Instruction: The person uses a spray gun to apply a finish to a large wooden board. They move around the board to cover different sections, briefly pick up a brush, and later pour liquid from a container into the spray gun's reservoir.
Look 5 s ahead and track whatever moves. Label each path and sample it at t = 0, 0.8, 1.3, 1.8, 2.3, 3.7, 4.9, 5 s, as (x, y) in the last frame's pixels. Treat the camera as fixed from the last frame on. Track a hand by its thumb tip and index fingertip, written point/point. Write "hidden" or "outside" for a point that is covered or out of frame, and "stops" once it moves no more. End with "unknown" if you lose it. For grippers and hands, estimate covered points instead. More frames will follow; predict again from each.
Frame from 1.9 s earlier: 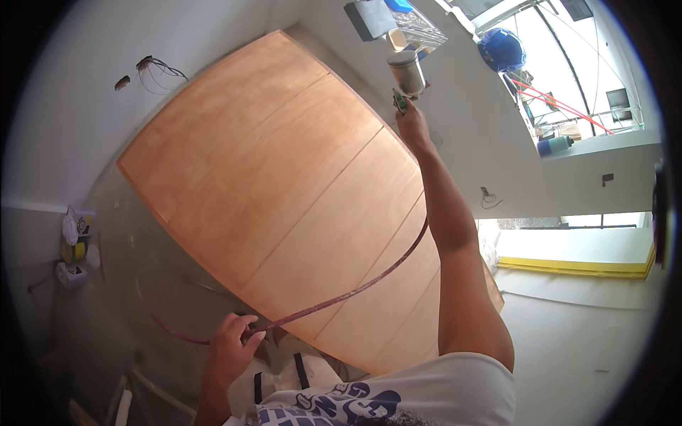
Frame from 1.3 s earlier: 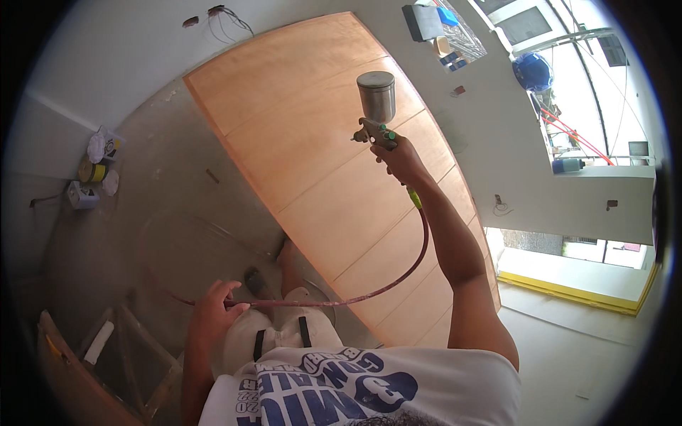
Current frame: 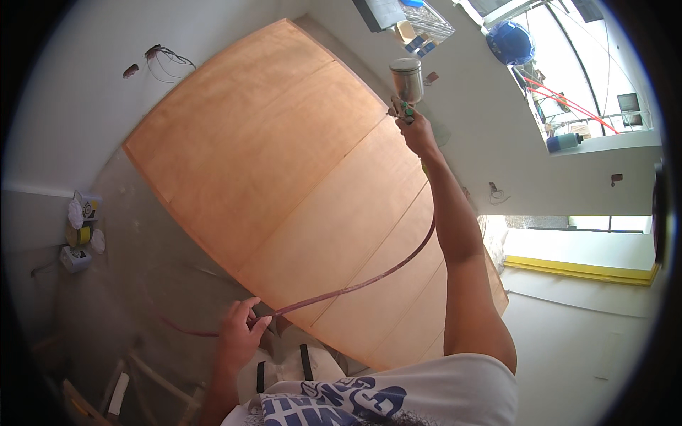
spray gun with metal cup: (406, 96) (338, 178) (248, 302) (376, 167) (446, 114) outside (325, 419) (320, 394)
dark red air hose: (357, 286) (335, 370) (305, 416) (355, 351) (380, 302) outside (330, 401) (332, 404)
left hand: (267, 321)/(257, 303) (236, 383)/(226, 367) (225, 412)/(213, 396) (268, 376)/(260, 359) (289, 350)/(283, 334) outside (269, 392)/(264, 390) (261, 398)/(257, 398)
right hand: (397, 119)/(400, 108) (340, 216)/(341, 199) (266, 334)/(271, 323) (374, 204)/(376, 182) (433, 136)/(437, 123) outside (317, 425)/(322, 406) (317, 408)/(320, 390)

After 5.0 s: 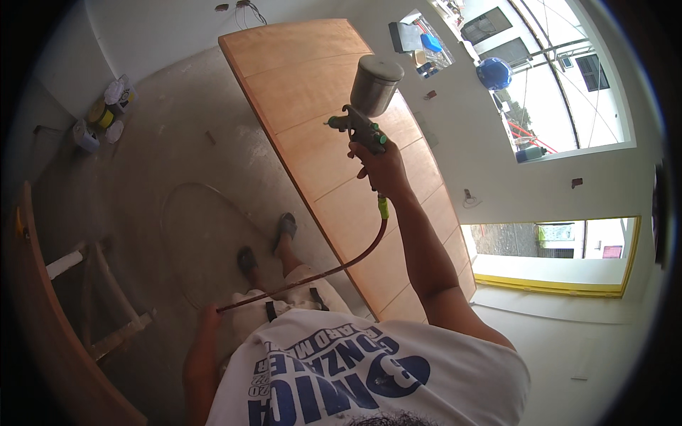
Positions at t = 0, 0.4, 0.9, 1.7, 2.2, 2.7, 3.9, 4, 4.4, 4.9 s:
spray gun with metal cup: (365, 111) (333, 148) (413, 110) (421, 115) (346, 165) (412, 130) (364, 167) (350, 182) (394, 158) (444, 127)
dark red air hose: (320, 276) (324, 282) (382, 212) (382, 217) (341, 279) (385, 230) (357, 272) (356, 280) (379, 256) (405, 201)
left hand: (224, 309)/(218, 311) (229, 303)/(219, 311) (289, 240)/(275, 244) (278, 232)/(271, 228) (232, 282)/(224, 278) (294, 242)/(289, 237) (261, 274)/(247, 265) (259, 279)/(245, 269) (293, 258)/(278, 250) (346, 203)/(339, 199)
right hand: (352, 145)/(354, 141) (332, 177)/(331, 167) (407, 126)/(408, 120) (414, 133)/(415, 128) (353, 192)/(352, 192) (409, 149)/(409, 141) (368, 193)/(363, 182) (362, 207)/(355, 199) (394, 181)/(391, 172) (435, 139)/(440, 132)

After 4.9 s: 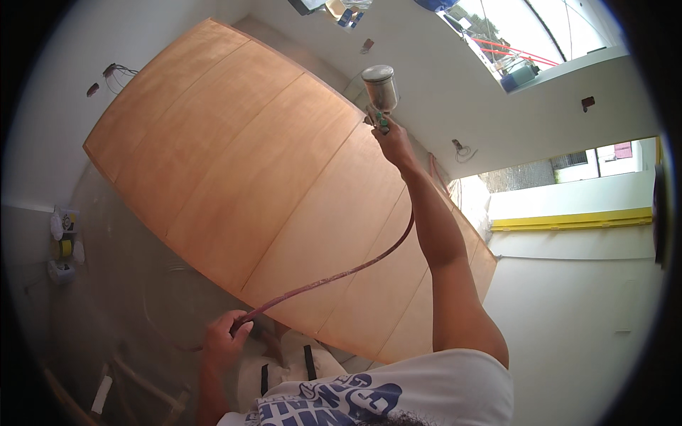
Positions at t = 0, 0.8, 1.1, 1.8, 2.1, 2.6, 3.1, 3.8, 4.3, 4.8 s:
spray gun with metal cup: (382, 105) (316, 212) (263, 304) (383, 113) (407, 105) (336, 238) (304, 295) (419, 123) (385, 208) (320, 336)
dark red air hose: (339, 276) (317, 380) (302, 413) (354, 296) (360, 288) (343, 383) (342, 395) (384, 298) (376, 363) (357, 412)
left hand: (250, 325)/(244, 316) (212, 390)/(201, 375) (207, 406)/(194, 390) (272, 357)/(264, 346) (270, 353)/(263, 343) (240, 397)/(228, 383) (253, 410)/(240, 397) (312, 359)/(305, 351) (276, 393)/(263, 383) (267, 425)/(252, 414)
right hand: (374, 131)/(379, 114) (321, 249)/(323, 237) (286, 332)/(283, 319) (377, 138)/(380, 122) (398, 128)/(401, 115) (342, 272)/(347, 266) (322, 324)/(320, 311) (411, 146)/(414, 131) (386, 241)/(384, 226) (341, 358)/(342, 349)

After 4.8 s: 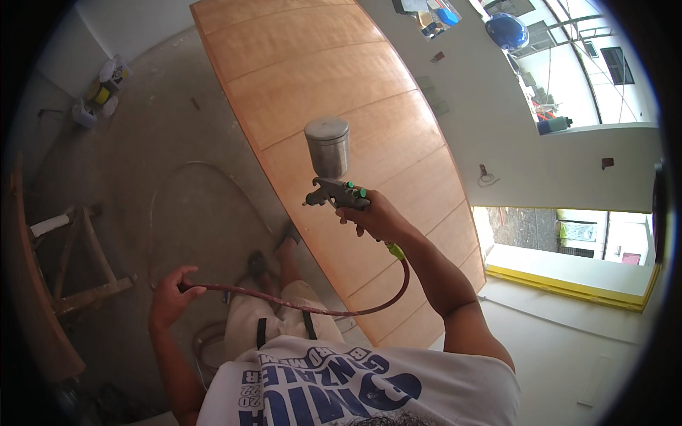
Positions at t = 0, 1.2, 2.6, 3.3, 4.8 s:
spray gun with metal cup: (331, 176) (459, 128) (468, 132) (428, 167) (476, 153)
dark red air hose: (320, 311) (399, 240) (415, 242) (385, 303) (414, 262)
left hand: (202, 292)/(194, 271) (283, 239)/(279, 225) (347, 273)/(343, 263) (283, 304)/(276, 289) (332, 281)/(327, 267)
right hand: (339, 212)/(341, 210) (449, 146)/(454, 137) (459, 147)/(464, 137) (423, 195)/(422, 189) (465, 168)/(469, 161)

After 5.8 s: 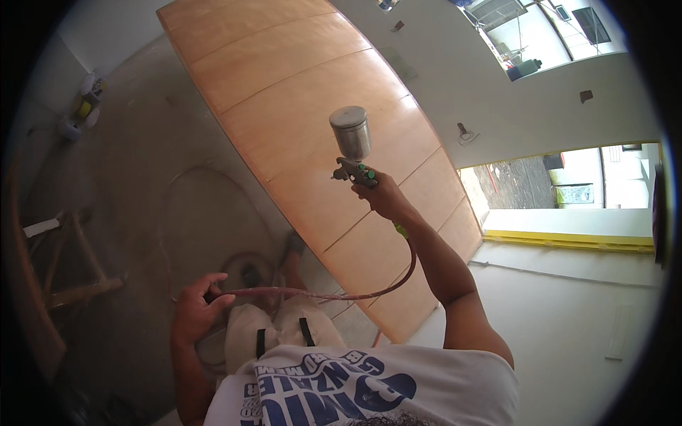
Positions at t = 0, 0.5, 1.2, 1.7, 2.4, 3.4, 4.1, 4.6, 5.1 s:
spray gun with metal cup: (355, 157) (439, 100) (404, 139) (345, 193) (460, 115) (360, 227) (456, 132) (456, 144) (377, 228)
dark red air hose: (336, 297) (391, 212) (371, 281) (340, 322) (410, 227) (359, 340) (417, 249) (416, 270) (371, 347)
left hand: (231, 300)/(224, 279) (318, 240)/(310, 223) (249, 284)/(240, 263) (232, 310)/(223, 285) (322, 260)/(316, 246) (256, 337)/(243, 315) (342, 285)/(335, 272) (310, 296)/(303, 280) (263, 360)/(247, 338)
right hand: (356, 188)/(353, 172) (430, 119)/(435, 108) (401, 165)/(402, 163) (357, 227)/(352, 214) (450, 131)/(454, 121) (373, 256)/(368, 250) (448, 151)/(450, 140) (450, 164)/(451, 156) (385, 259)/(383, 252)

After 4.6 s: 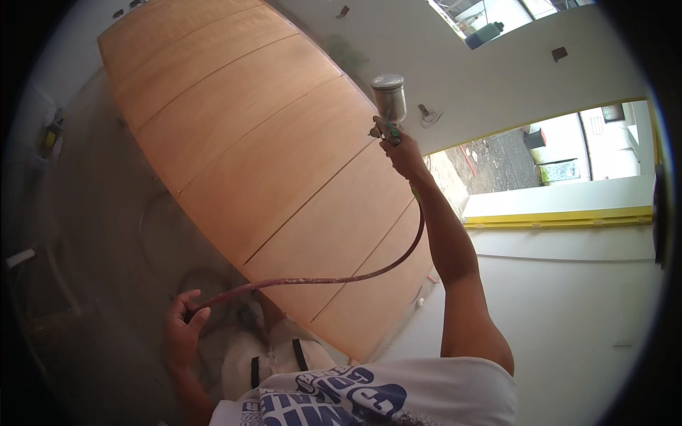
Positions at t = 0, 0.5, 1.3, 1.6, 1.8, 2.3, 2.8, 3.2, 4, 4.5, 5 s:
spray gun with metal cup: (389, 118) (271, 232) (398, 123) (419, 118) (402, 136) (309, 233) (346, 197) (417, 132) (352, 213) (320, 279) (422, 152)
dark red air hose: (336, 280) (284, 373) (345, 269) (354, 258) (347, 290) (318, 375) (349, 345) (405, 303) (398, 353) (391, 375) (444, 309)
left hand: (205, 313)/(199, 296) (176, 377)/(161, 354) (247, 316)/(239, 299) (254, 309)/(247, 292) (237, 321)/(228, 304) (215, 391)/(199, 371) (260, 389)/(246, 373) (354, 391)/(346, 375) (336, 417)/(331, 408) (354, 423)/(351, 416) (415, 380)/(412, 374)
right hand: (382, 143)/(385, 134) (285, 269)/(287, 260) (391, 146)/(394, 133) (409, 135)/(413, 125) (396, 161)/(398, 149) (319, 269)/(317, 255) (348, 228)/(348, 217) (411, 156)/(410, 142) (358, 239)/(357, 229) (331, 296)/(331, 287) (416, 173)/(415, 163)

